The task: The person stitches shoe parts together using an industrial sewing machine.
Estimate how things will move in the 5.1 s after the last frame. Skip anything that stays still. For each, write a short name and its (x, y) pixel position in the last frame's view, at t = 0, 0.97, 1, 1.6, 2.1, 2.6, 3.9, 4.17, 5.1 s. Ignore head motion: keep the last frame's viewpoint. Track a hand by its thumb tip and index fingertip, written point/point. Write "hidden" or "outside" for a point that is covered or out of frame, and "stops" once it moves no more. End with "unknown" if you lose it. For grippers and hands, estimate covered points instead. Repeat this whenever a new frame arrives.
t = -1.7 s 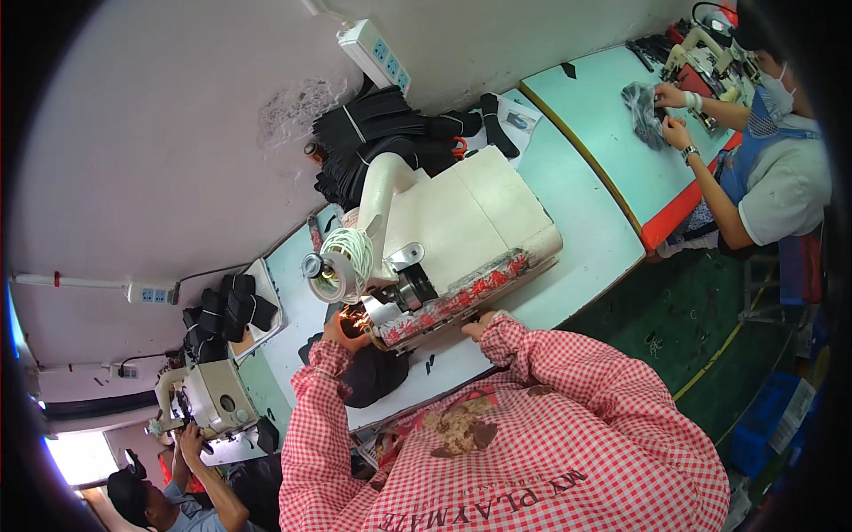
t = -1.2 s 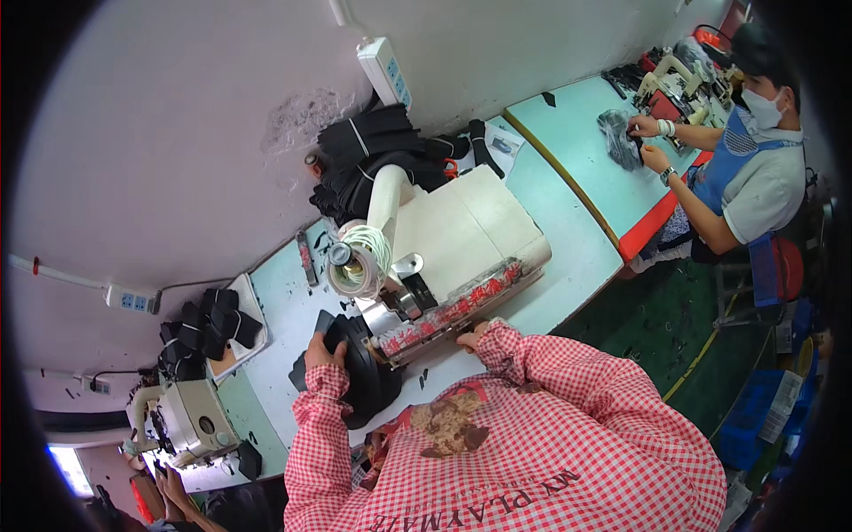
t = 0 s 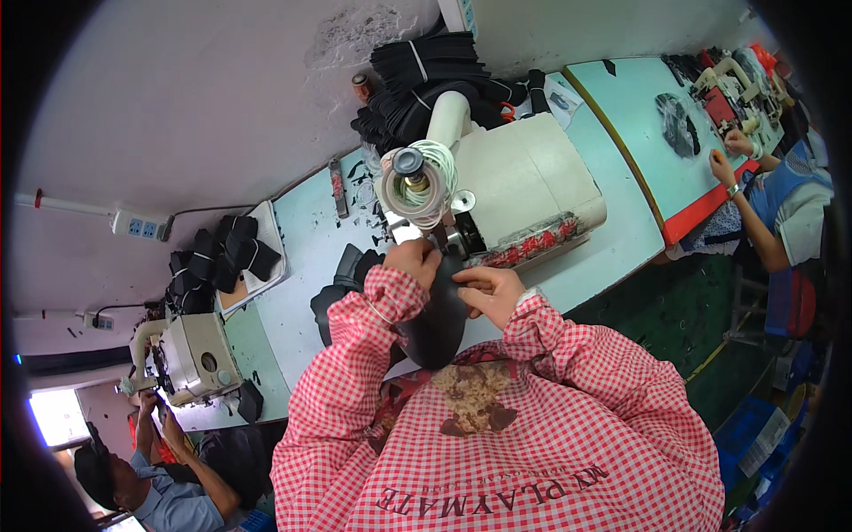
black U-shaped shoe upper: (435, 319) (443, 268) (442, 274) (520, 223) (536, 273) (549, 193) stops
black U-shaped shoe upper: (346, 306) (346, 306) (346, 306) (346, 306) (346, 306) (346, 306) (404, 289) (435, 259) (501, 263)
left hand: (428, 249)/(425, 252) (421, 238)/(419, 230) (424, 236)/(422, 227) (432, 273)/(446, 288) (423, 250)/(422, 266) (380, 300)/(364, 285) (414, 268)/(413, 274) (409, 250)/(412, 254) (422, 270)/(424, 286)
right hand: (461, 291)/(454, 280) (480, 292)/(475, 287) (484, 293)/(478, 292) (529, 228)/(523, 219) (534, 287)/(526, 292) (554, 241)/(552, 213) (446, 298)/(444, 275) (459, 301)/(456, 283) (508, 286)/(507, 283)

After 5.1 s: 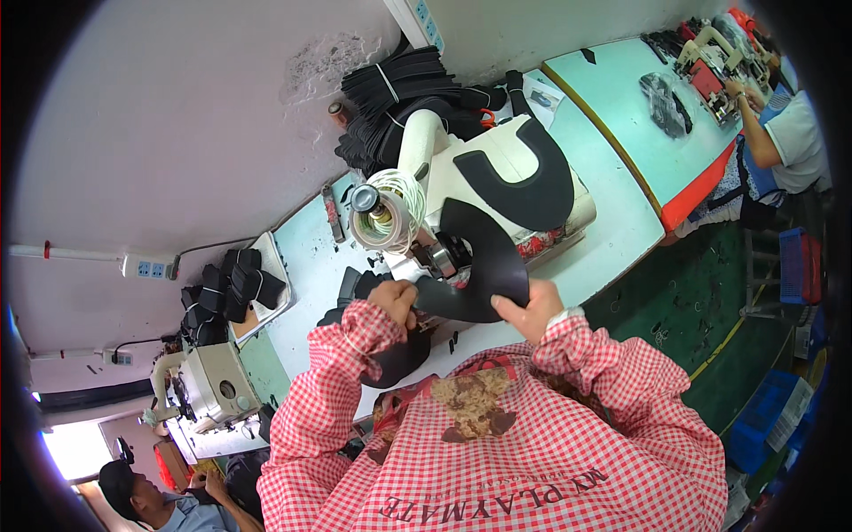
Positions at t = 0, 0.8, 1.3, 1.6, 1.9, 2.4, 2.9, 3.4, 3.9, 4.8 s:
black U-shaped shoe upper: (487, 275) (538, 197) (538, 197) (538, 197) (538, 197) (538, 197) (538, 197) (538, 197) (538, 197) hidden
black U-shaped shoe upper: (398, 356) (398, 356) (391, 346) (414, 344) (427, 335) (422, 326) (416, 281) (462, 258) (490, 279) (532, 202)
black U-shaped shoe upper: hidden hidden hidden hidden hidden hidden (421, 347) (421, 347) (421, 347) (451, 334)
left hand: (416, 287)/(420, 303) (383, 313)/(371, 304) (367, 314)/(358, 309) (408, 310)/(409, 308) (415, 277)/(412, 282) (423, 303)/(422, 314) (405, 276)/(407, 272) (417, 269)/(423, 262) (419, 281)/(422, 295) (437, 311)/(436, 325)
right hand: (499, 296)/(500, 292) (546, 245)/(534, 227) (467, 335)/(456, 322) (449, 344)/(432, 326) (443, 313)/(435, 299) (452, 305)/(444, 291) (454, 309)/(451, 290) (470, 235)/(477, 217) (507, 294)/(507, 286) (470, 331)/(464, 320)

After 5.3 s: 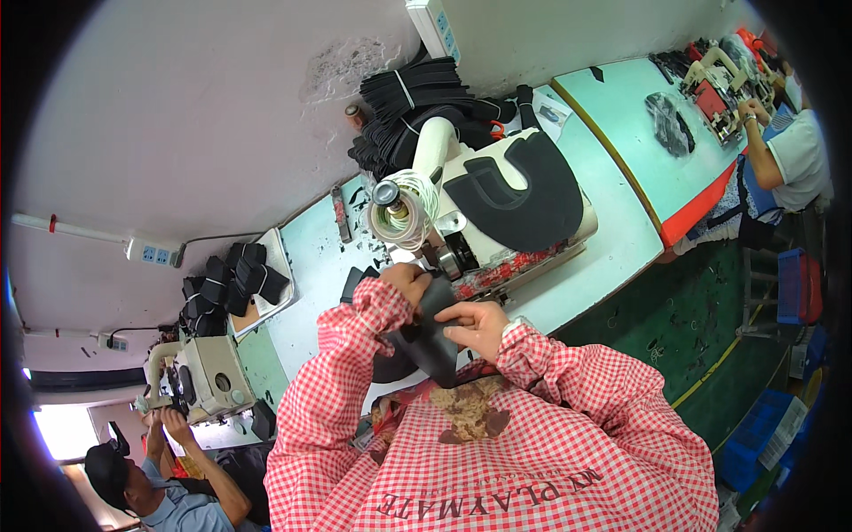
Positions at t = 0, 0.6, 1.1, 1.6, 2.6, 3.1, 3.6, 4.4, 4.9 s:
black U-shaped shoe upper: (429, 334) (419, 326) (428, 275) (472, 248) (586, 160) (523, 202) (536, 205) stops
black U-shaped shoe upper: (391, 364) (391, 364) (391, 364) (391, 364) (391, 364) (391, 364) (384, 341) (436, 320) (404, 292)
left hand: (427, 276)/(425, 285) (425, 304)/(414, 313) (415, 267)/(413, 266) (422, 265)/(431, 254) (389, 294)/(363, 281) (388, 290)/(365, 281) (379, 313)/(377, 305) (431, 283)/(430, 299) (413, 279)/(414, 284)
right hand: (448, 331)/(438, 318) (456, 306)/(454, 293) (440, 319)/(435, 292) (470, 244)/(476, 225) (596, 212)/(593, 170) (540, 243)/(542, 213) (461, 344)/(451, 325) (458, 300)/(449, 287) (438, 308)/(437, 293)

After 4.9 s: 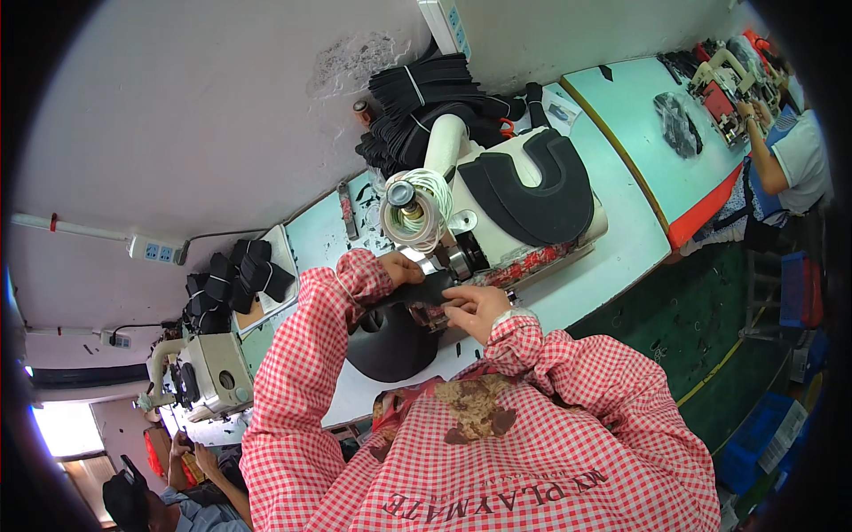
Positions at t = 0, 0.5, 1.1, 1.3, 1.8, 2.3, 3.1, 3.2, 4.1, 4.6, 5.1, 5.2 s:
black U-shaped shoe upper: (413, 293) (452, 282) (515, 245) (526, 267) (500, 292) (519, 261) (550, 208) stops
black U-shaped shoe upper: (391, 347) (391, 347) (391, 347) (391, 347) (391, 347) (391, 347) (412, 348) (414, 344) (443, 331) (421, 290) (490, 256) (494, 246)
left hand: (421, 278)/(422, 283) (433, 260)/(440, 244) (438, 290)/(454, 306) (439, 297)/(446, 306) (431, 275)/(424, 285) (392, 296)/(379, 286) (387, 302)/(380, 295) (388, 309)/(392, 309) (441, 294)/(440, 311) (415, 282)/(415, 286) (432, 259)/(437, 248) (431, 262)/(436, 255)
right hand: (447, 308)/(445, 293) (494, 307)/(488, 308) (524, 235)/(520, 233) (545, 252)/(537, 250) (522, 295)/(519, 281) (638, 212)/(632, 182) (516, 277)/(515, 260) (487, 318)/(481, 300) (463, 304)/(454, 291) (444, 310)/(439, 293) (499, 282)/(496, 283) (485, 241)/(491, 231)

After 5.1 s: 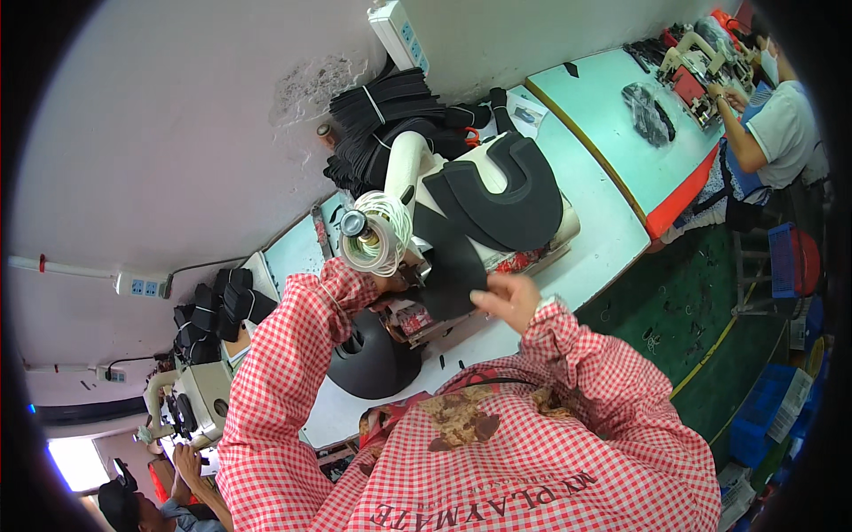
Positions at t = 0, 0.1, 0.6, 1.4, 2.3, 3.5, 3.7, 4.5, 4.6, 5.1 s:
black U-shaped shoe upper: (451, 273) (452, 263) (466, 299) (514, 215) (514, 215) (514, 215) (514, 215) hidden hidden hidden
black U-shaped shoe upper: (374, 363) (374, 363) (374, 363) (368, 365) (409, 345) (477, 249) (472, 292) (517, 218) stops
black U-shaped shoe upper: hidden hidden hidden hidden (378, 381) (378, 381) (378, 381) (378, 381) (375, 356) (416, 357)
left hand: (406, 276)/(411, 264) (405, 279)/(410, 270) (403, 303)/(409, 317) (367, 326)/(363, 325) (417, 319)/(421, 326) (412, 304)/(428, 314) (407, 305)/(413, 317) (365, 324)/(356, 323) (372, 331)/(369, 338) (410, 284)/(408, 290)
right hand: (474, 293)/(472, 293) (456, 254)/(462, 243) (484, 303)/(483, 297) (510, 288)/(502, 268) (445, 317)/(439, 302) (482, 247)/(478, 237) (489, 297)/(488, 289) (532, 258)/(527, 236) (495, 316)/(486, 296) (435, 326)/(427, 313)

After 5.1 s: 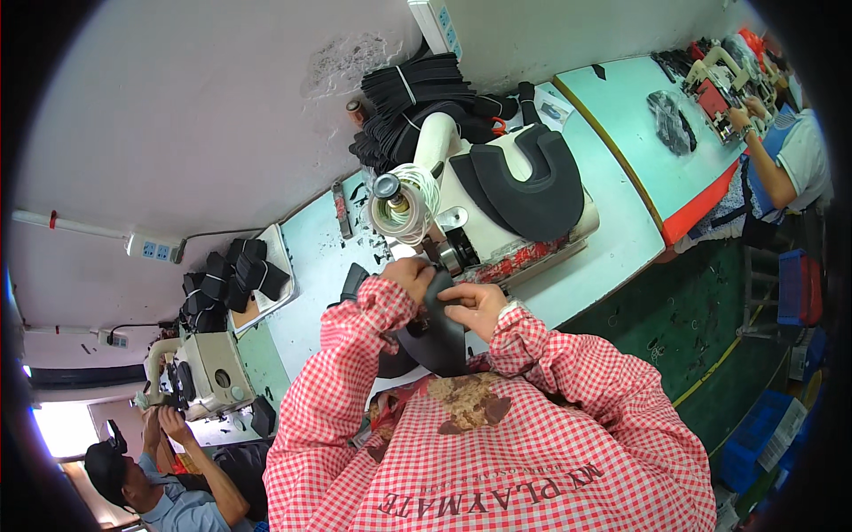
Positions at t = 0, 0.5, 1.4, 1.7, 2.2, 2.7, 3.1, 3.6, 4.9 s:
black U-shaped shoe upper: (434, 331) (414, 313) (474, 240) (498, 261) (612, 157) (557, 198) stops
black U-shaped shoe upper: (390, 359) (390, 359) (390, 359) (390, 359) (390, 359) (389, 337) (438, 326) (465, 299) (410, 265)
left hand: (427, 265)/(424, 271) (427, 293)/(418, 305) (419, 263)/(421, 274) (425, 290)/(433, 302) (382, 285)/(367, 279) (381, 299)/(375, 293) (418, 277)/(419, 281) (434, 287)/(433, 296) (410, 268)/(396, 285)
right hand: (449, 308)/(442, 295) (455, 299)/(454, 283) (476, 226)/(479, 211) (509, 267)/(507, 260) (620, 201)/(618, 172) (510, 283)/(505, 266) (449, 307)/(445, 299) (463, 296)/(457, 283) (438, 317)/(437, 290)

